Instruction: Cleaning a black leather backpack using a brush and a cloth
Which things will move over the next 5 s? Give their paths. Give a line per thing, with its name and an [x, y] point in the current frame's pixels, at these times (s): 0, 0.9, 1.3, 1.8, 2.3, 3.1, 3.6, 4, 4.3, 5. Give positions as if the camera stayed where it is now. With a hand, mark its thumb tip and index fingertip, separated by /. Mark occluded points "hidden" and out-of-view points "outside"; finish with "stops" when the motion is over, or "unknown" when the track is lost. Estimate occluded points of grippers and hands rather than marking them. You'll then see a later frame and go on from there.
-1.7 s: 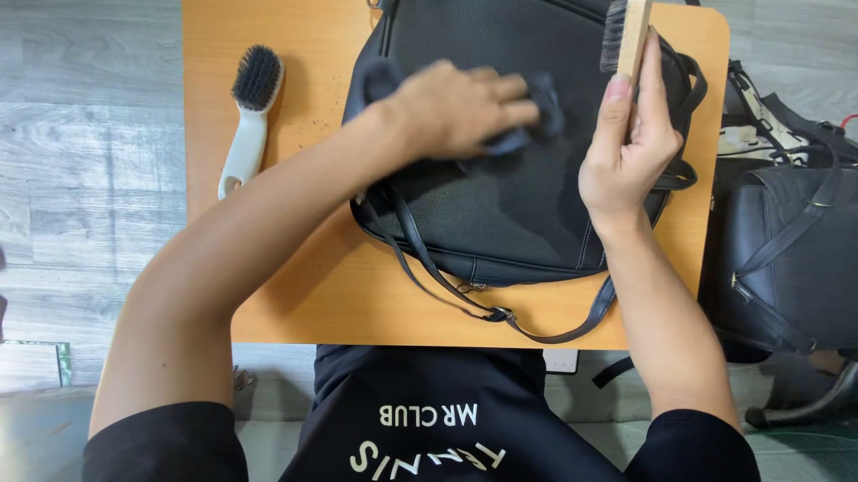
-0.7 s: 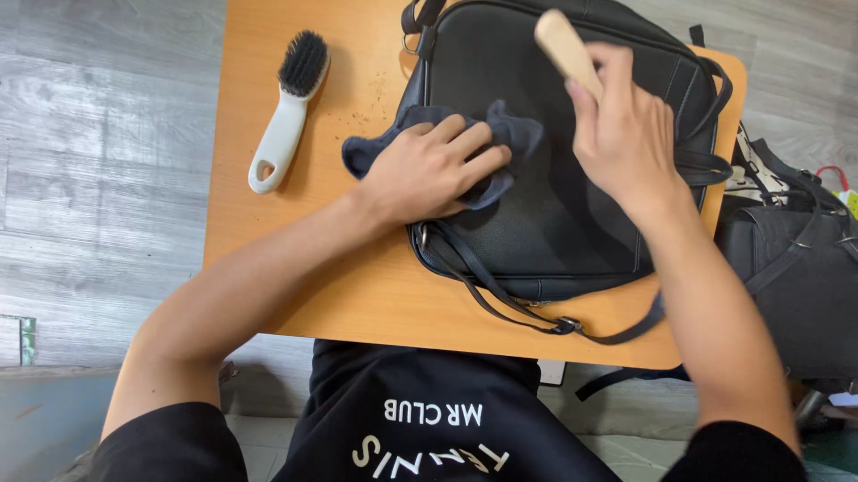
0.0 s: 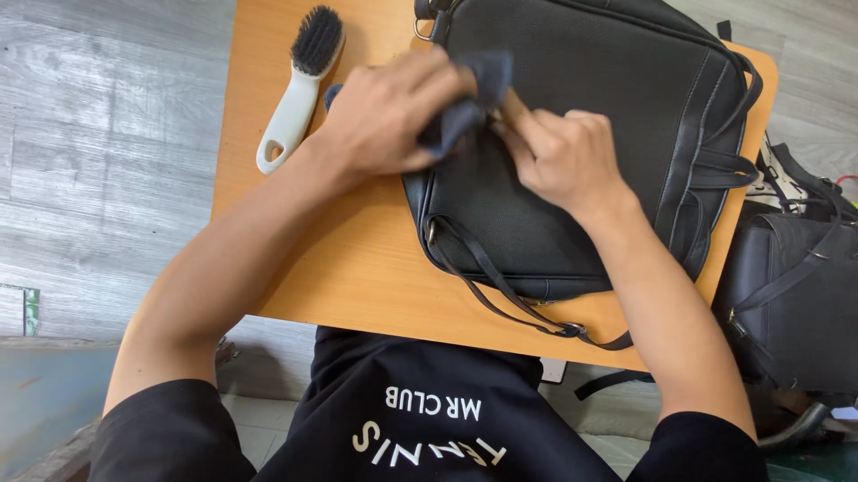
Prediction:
small wooden brush: [513, 110] [499, 104] [477, 196] [529, 100] [581, 180] [661, 238] [605, 253] [590, 260] [605, 238] [628, 197]
dark blue-gray cloth: [456, 107] [437, 64] [447, 74] [452, 83] [451, 90] stops
left hand: [466, 126]/[468, 88] [460, 62]/[443, 34] [434, 98]/[447, 41] [438, 104]/[456, 50] [434, 110]/[452, 45] [432, 108]/[453, 49] [434, 104]/[448, 57] [434, 104]/[448, 54] [431, 109]/[452, 49] [432, 114]/[454, 45]
right hand: [499, 127]/[498, 89] [513, 125]/[506, 80] [494, 219]/[484, 177] [535, 130]/[543, 82] [579, 211]/[603, 168] [665, 258]/[680, 228] [614, 292]/[626, 246] [605, 289]/[607, 252] [628, 275]/[611, 241] [629, 228]/[638, 189]

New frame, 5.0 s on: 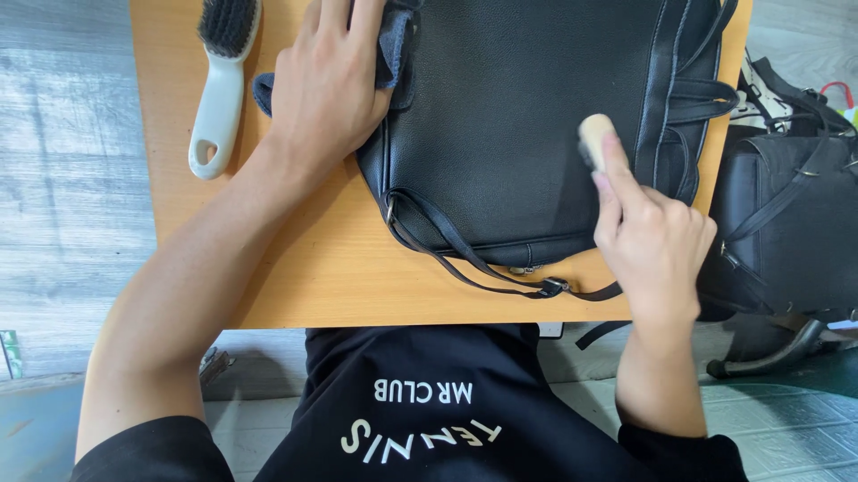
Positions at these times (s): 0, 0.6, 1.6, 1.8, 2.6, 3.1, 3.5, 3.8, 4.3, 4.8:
small wooden brush: [599, 147] [501, 112] [576, 13] [573, 9] [646, 10] outside outside outside outside outside
dark blue-gray cloth: [389, 56] [409, 58] [550, 196] [539, 204] [446, 189] [550, 187] [510, 71] [430, 127] [455, 66] [436, 212]
left hand: [371, 84]/outside [406, 84]/[419, 52] [500, 216]/[540, 209] [542, 206]/[594, 216] [449, 236]/[434, 214] [561, 233]/[582, 204] [508, 66]/[525, 66] [452, 199]/[473, 187] [427, 89]/[455, 87] [391, 191]/[446, 228]
right hand: [603, 181]/[608, 137] [539, 145]/[500, 97] [588, 42]/outside [590, 40]/outside [655, 4]/[648, 53] outside/[641, 31] [663, 2]/[638, 7] outside/[633, 21] [651, 5]/outside [640, 9]/outside

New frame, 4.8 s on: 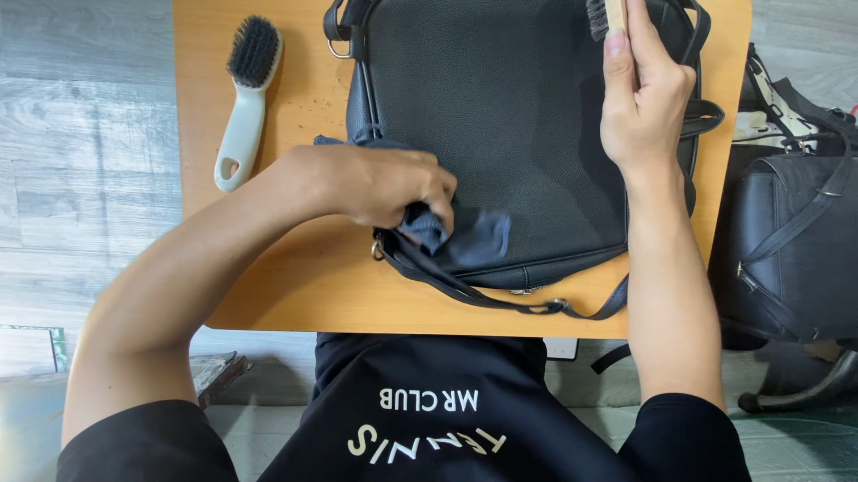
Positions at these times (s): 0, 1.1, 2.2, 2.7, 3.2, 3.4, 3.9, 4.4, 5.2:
small wooden brush: [607, 19] [610, 2] [595, 4] [584, 10] [562, 23] [497, 72] [502, 68] [516, 58] [511, 64]
dark blue-gray cloth: [436, 225] [424, 35] [378, 28] [378, 26] [377, 23] [378, 23] [380, 25] [380, 21] outside
black leather backpack: [523, 137] [521, 126] [523, 117] [525, 122] [524, 120] [523, 120] [524, 123] [526, 121] [518, 121]
left hand: [394, 204]/[445, 240] [438, 38]/[446, 15] [416, 81]/[386, 57] [414, 83]/[385, 63] [414, 83]/[385, 63] [414, 85]/[385, 61] [414, 85]/[385, 62] [414, 83]/[385, 62] [378, 67]/[346, 27]
right hand: [617, 37]/outside [618, 33]/outside [596, 43]/outside [586, 48]/outside [563, 64]/[581, 4] [513, 103]/[511, 57] [522, 101]/[519, 53] [533, 90]/[530, 46] [530, 99]/[535, 63]

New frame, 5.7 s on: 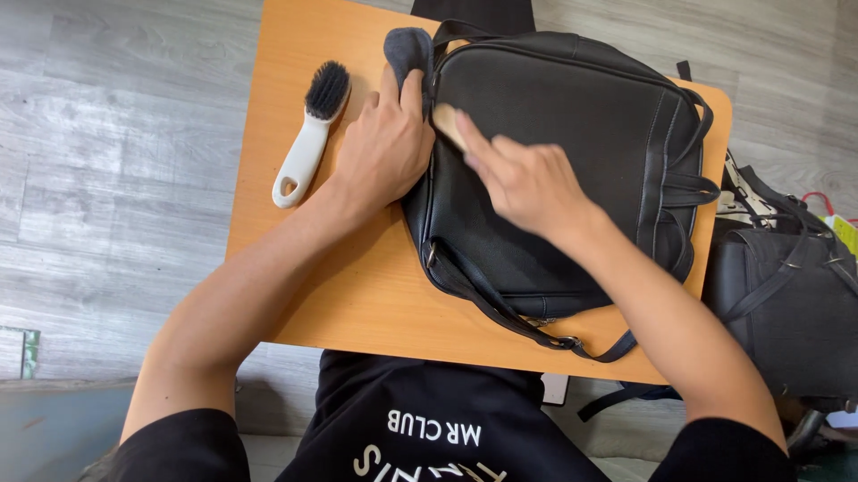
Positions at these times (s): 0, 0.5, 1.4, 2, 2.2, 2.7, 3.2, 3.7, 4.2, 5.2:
small wooden brush: [454, 129] [474, 132] [469, 160] [470, 288] [450, 314] [510, 168] [486, 153] [504, 68] [464, 135] [509, 179]
dark blue-gray cloth: [408, 59] [409, 63] [409, 61] [409, 60] [409, 60] [407, 59] [408, 60] [410, 60] [407, 78] [410, 79]
left hand: [423, 125]/[416, 76] [428, 118]/[420, 80] [425, 115]/[420, 73] [432, 112]/[422, 77] stops
right hand: [471, 163]/[459, 116] [494, 158]/[479, 118] [493, 172]/[473, 139] [481, 298]/[462, 269] [492, 324]/[500, 324] [525, 192]/[514, 156] [501, 178]/[477, 146] [519, 88]/[503, 53] [483, 158]/[455, 131] [523, 204]/[498, 180]

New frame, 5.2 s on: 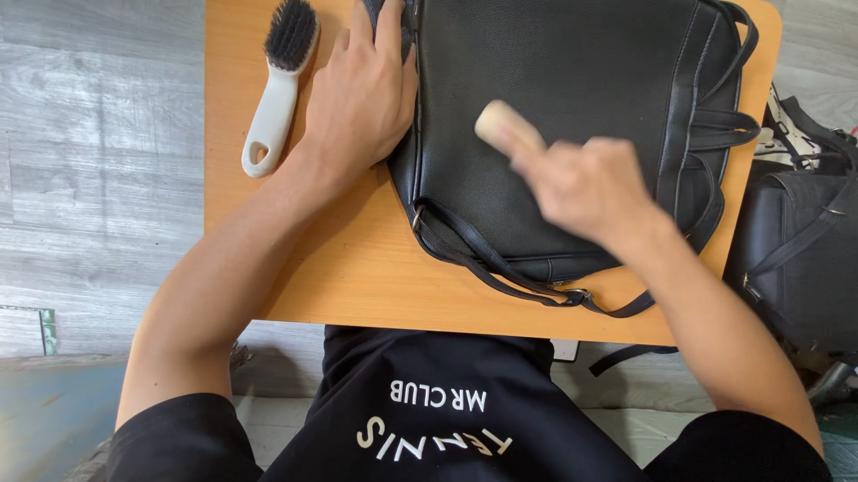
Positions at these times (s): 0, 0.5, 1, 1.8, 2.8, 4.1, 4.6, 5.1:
small wooden brush: [508, 131] [458, 116] [454, 221] [607, 78] [481, 59] [574, 33] outside [620, 110]
dark blue-gray cloth: [382, 13] outside [380, 5] outside outside stops
right hand: [525, 160]/[495, 133] [477, 139]/[442, 101] [480, 236]/[447, 215] [614, 109]/[610, 64] [501, 94]/[475, 52] [571, 69]/[570, 4] [544, 15]/outside [611, 147]/[624, 80]

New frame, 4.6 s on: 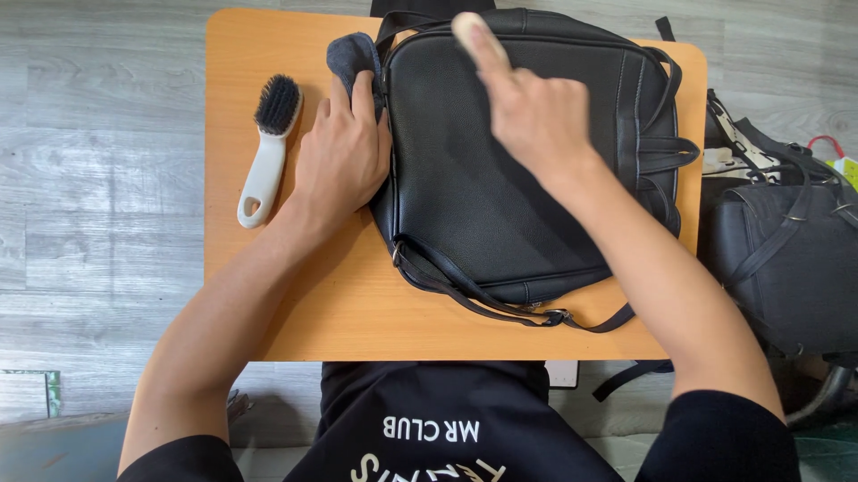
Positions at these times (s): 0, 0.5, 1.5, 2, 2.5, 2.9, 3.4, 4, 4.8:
small wooden brush: [480, 44] [570, 145] [471, 161] [424, 77] [436, 249] [444, 159] [496, 140] [503, 205] [436, 111]
right hand: [494, 73]/[476, 22] [568, 176]/[569, 120] [485, 188]/[457, 145] [435, 111]/[413, 59] [462, 271]/[420, 242] [454, 190]/[430, 140] [499, 170]/[482, 120] [519, 236]/[491, 189] [477, 148]/[427, 97]

